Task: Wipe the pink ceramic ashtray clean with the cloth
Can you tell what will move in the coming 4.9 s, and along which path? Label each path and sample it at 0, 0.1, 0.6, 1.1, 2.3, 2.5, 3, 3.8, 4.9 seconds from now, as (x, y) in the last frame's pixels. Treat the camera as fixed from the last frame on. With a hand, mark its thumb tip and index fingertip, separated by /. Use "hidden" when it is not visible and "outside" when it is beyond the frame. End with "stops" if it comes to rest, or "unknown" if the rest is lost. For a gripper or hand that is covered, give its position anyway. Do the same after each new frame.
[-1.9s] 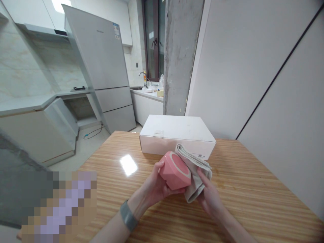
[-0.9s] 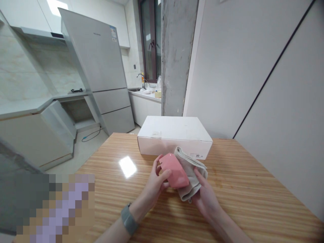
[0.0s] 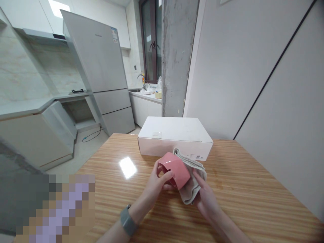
pink ceramic ashtray: (174, 171) (176, 170) (174, 170) (177, 172) (176, 174) (173, 171) (175, 171) (168, 167) (171, 168)
left hand: (174, 171)/(169, 161) (175, 173)/(167, 158) (181, 184)/(166, 151) (177, 176)/(170, 157) (181, 183)/(168, 157) (180, 183)/(165, 154) (172, 172)/(165, 155) (175, 175)/(159, 153) (176, 175)/(158, 152)

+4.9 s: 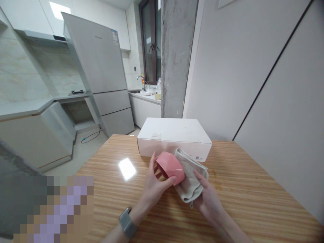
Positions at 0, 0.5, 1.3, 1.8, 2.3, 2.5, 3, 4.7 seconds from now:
pink ceramic ashtray: (170, 169) (173, 170) (176, 170) (177, 175) (173, 171) (174, 173) (171, 174) (176, 176)
left hand: (175, 176)/(157, 153) (171, 172)/(164, 156) (180, 187)/(165, 155) (177, 182)/(166, 156) (169, 172)/(165, 155) (171, 173)/(166, 156) (166, 169)/(162, 161) (184, 190)/(169, 160)

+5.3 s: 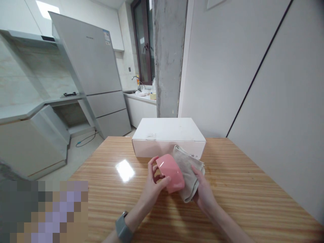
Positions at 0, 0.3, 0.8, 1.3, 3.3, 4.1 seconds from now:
pink ceramic ashtray: (170, 173) (173, 175) (172, 174) (170, 174) (221, 175) (221, 176)
folded gray cloth: (189, 173) (188, 177) (188, 176) (188, 174) (245, 219) (248, 224)
left hand: (171, 177)/(159, 159) (175, 184)/(163, 158) (178, 186)/(162, 158) (175, 180)/(160, 159) (242, 189)/(217, 155) (184, 200)/(186, 208)
right hand: (189, 165)/(181, 164) (185, 168)/(175, 169) (184, 167)/(176, 167) (187, 168)/(179, 168) (258, 213)/(257, 204) (199, 211)/(196, 211)

